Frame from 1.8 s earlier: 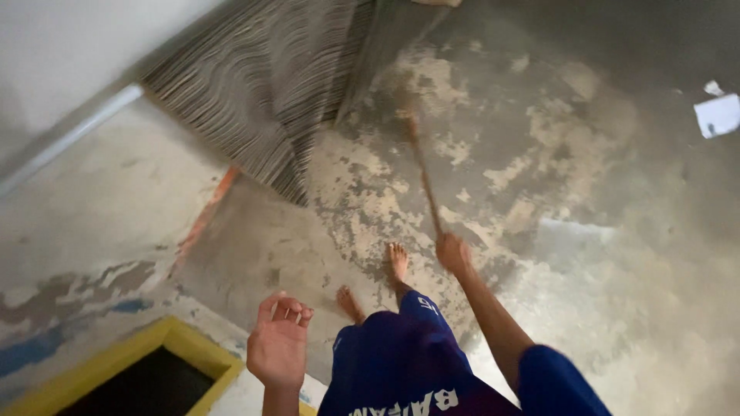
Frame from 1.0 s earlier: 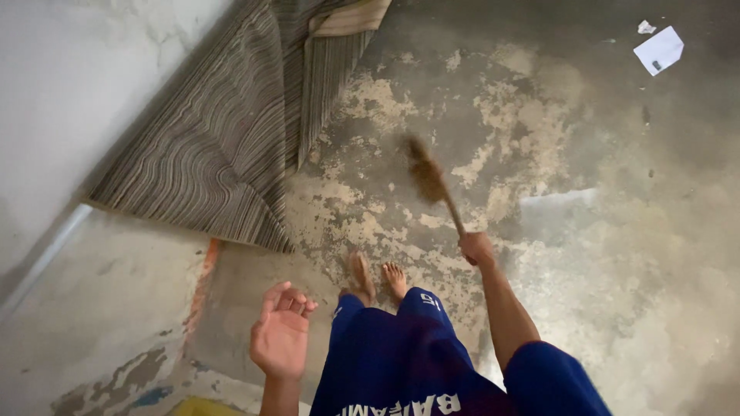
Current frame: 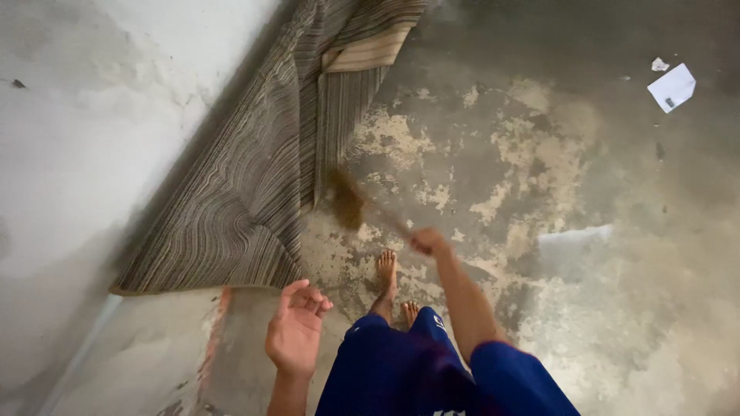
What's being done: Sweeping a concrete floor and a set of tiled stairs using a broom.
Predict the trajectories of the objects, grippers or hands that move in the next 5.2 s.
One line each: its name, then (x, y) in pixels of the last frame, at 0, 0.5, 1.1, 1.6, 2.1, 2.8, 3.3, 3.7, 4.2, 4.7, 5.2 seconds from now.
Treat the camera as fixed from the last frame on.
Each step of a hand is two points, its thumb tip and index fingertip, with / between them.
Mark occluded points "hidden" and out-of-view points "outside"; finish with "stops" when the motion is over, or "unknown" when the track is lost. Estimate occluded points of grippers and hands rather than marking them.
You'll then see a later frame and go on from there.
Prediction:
straw broom with wooden handle: (372, 210) (435, 166) (395, 239) (552, 130) (419, 172) (508, 35) (455, 88) (431, 112) (604, 30) (508, 44) (506, 7)
left hand: (280, 311)/(303, 282) (292, 269)/(317, 246) (363, 212)/(379, 196) (438, 177)/(450, 162) (461, 126)/(473, 113) outside/(422, 3) outside outside outside outside outside
right hand: (412, 233)/(411, 243) (447, 255)/(448, 260) (440, 266)/(437, 265) (522, 199)/(525, 202) (462, 217)/(463, 224) (499, 75)/(495, 85) (494, 156)/(500, 166) (473, 131)/(478, 138) (593, 71)/(589, 81) (540, 109)/(542, 121) (525, 43)/(527, 58)

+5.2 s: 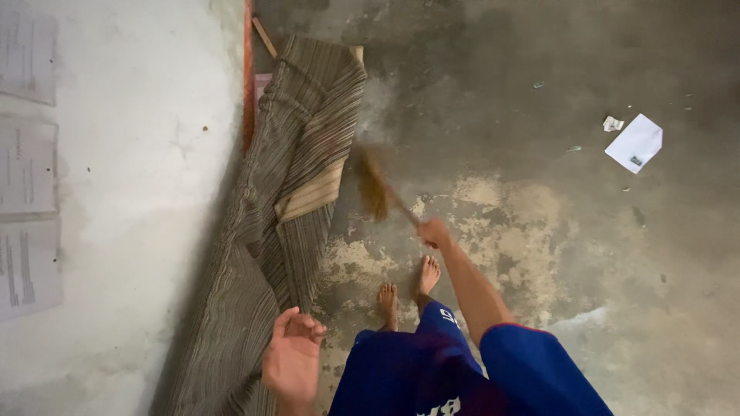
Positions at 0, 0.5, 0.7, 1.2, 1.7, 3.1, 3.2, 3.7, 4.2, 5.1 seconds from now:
straw broom with wooden handle: (391, 196) (411, 211) (406, 266) (525, 202) (640, 329) (557, 204) (568, 186) (659, 277) (671, 293) outside
white sheet of paper: (635, 143) (635, 143) (635, 143) (635, 143) (635, 143) (635, 143) (635, 143) (635, 143) (635, 143) outside
crumpled white paper scrap: (613, 124) (613, 124) (613, 124) (613, 124) (613, 124) (613, 124) (613, 124) (613, 124) (613, 124) outside
left hand: (272, 338)/(293, 309) (318, 302)/(343, 278) (334, 295)/(361, 272) (398, 277)/(423, 257) (505, 227)/(527, 224) (563, 96)/(583, 107) (557, 95)/(574, 107) (597, 86)/(618, 98) (687, 48)/(697, 58) outside
right hand: (418, 225)/(424, 238) (446, 278)/(441, 279) (452, 309)/(458, 318) (519, 282)/(522, 275) (551, 369)/(560, 375) (532, 250)/(532, 256) (541, 234)/(540, 234) (588, 347)/(595, 348) (634, 306)/(622, 305) outside

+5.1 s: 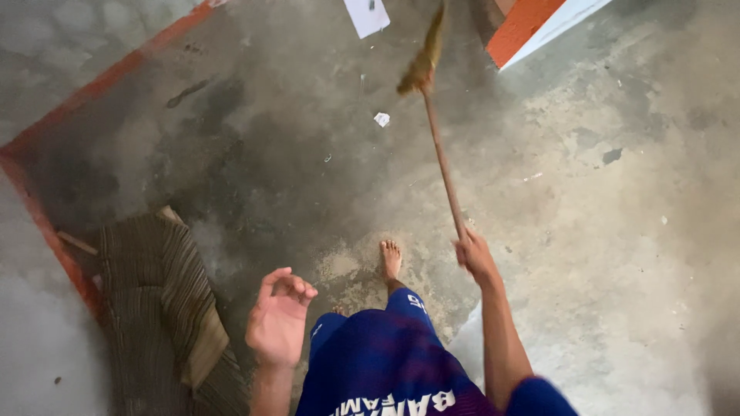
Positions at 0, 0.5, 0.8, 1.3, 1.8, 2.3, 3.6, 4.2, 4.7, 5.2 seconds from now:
straw broom with wooden handle: (435, 129) (405, 210) (388, 105) (357, 261) (402, 164) (294, 220) (279, 136) (290, 191) (358, 54) (329, 69)
crumpled white paper scrap: (382, 119) outside stops
left hand: (261, 302)/(286, 271) (249, 323)/(271, 289) (232, 345)/(253, 307) (238, 340)/(258, 303) (230, 356)/(250, 316) (197, 317)/(220, 282) (158, 146)/(183, 127) (154, 150)/(179, 132) (152, 146)/(179, 128) (160, 130)/(187, 115)
right hand: (456, 241)/(456, 241) (427, 250)/(429, 258) (405, 186)/(405, 190) (433, 293)/(430, 297) (441, 217)/(444, 212) (363, 254)/(360, 255) (339, 155)/(342, 156) (360, 183)/(362, 189) (403, 83)/(407, 87) (378, 146)/(377, 145)

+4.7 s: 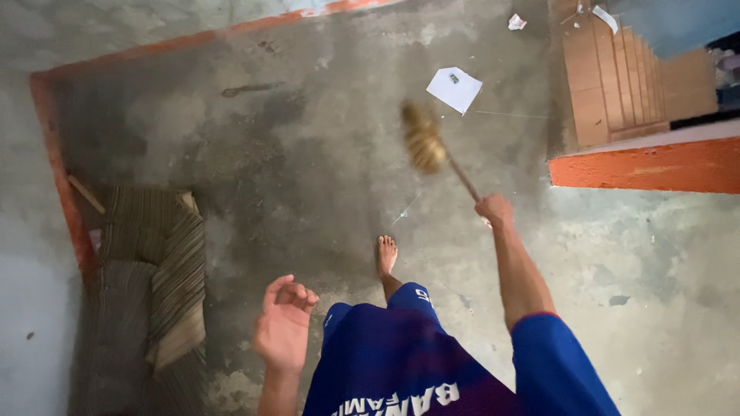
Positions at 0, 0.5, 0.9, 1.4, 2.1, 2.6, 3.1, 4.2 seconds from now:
straw broom with wooden handle: (445, 158) (416, 174) (392, 212) (376, 168) (273, 299) (316, 172) (208, 300) (168, 166)
left hand: (265, 311)/(288, 278) (277, 295)/(299, 267) (280, 298)/(303, 269) (223, 353)/(246, 314) outside outside outside outside
right hand: (478, 207)/(480, 210) (437, 270)/(435, 265) (448, 253)/(441, 253) (415, 280)/(418, 272) (319, 303)/(319, 303) (349, 244)/(357, 250) (268, 301)/(269, 300) (234, 203)/(237, 207)

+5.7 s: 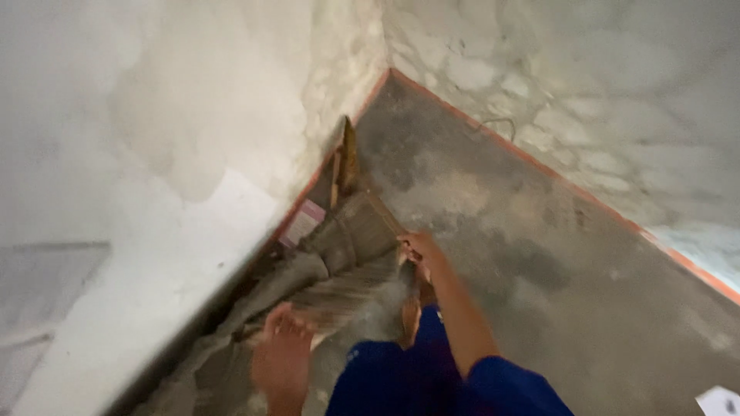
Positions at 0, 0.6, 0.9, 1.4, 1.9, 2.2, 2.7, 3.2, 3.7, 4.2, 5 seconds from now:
straw broom with wooden handle: (370, 194) (461, 140) (559, 222) (620, 304) (707, 403) outside (681, 401) (535, 362) (611, 391) outside (734, 363)
left hand: (268, 326)/(284, 305) (293, 213)/(314, 205) (335, 179)/(355, 173) (373, 197)/(395, 195) (418, 251)/(442, 251) (486, 292)/(506, 290) (640, 391)/(648, 379) outside outside outside outside
right hand: (400, 236)/(399, 239) (481, 202)/(479, 206) (565, 284)/(562, 289) (539, 350)/(549, 357) outside outside outside outside outside outside outside

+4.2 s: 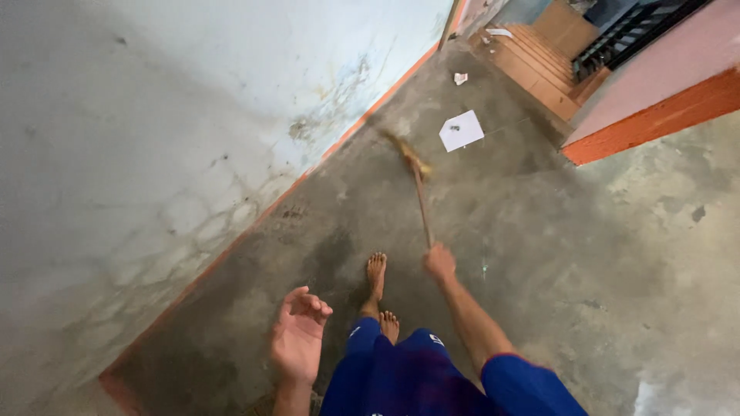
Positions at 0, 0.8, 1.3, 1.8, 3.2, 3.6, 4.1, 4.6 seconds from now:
straw broom with wooden handle: (419, 188) (356, 214) (457, 86) (445, 142) (548, 77) (532, 126) (557, 49) (621, 120)
white sheet of paper: (460, 131) (460, 131) (460, 131) (460, 131) outside outside stops
crumpled white paper scrap: (460, 79) (460, 79) (460, 79) (460, 79) outside outside stops
left hand: (280, 317)/(305, 290) (293, 204)/(315, 189) (368, 135)/(377, 124) (440, 62)/(450, 62) outside/(563, 1) (595, 26)/(586, 32) (591, 43)/(583, 48) (623, 16)/(613, 23)
right hand: (429, 249)/(434, 253) (403, 229)/(405, 236) (467, 137)/(468, 141) (509, 186)/(509, 190) (611, 137)/(600, 145) (591, 139)/(593, 146) (583, 130)/(587, 128) (680, 136)/(684, 144)

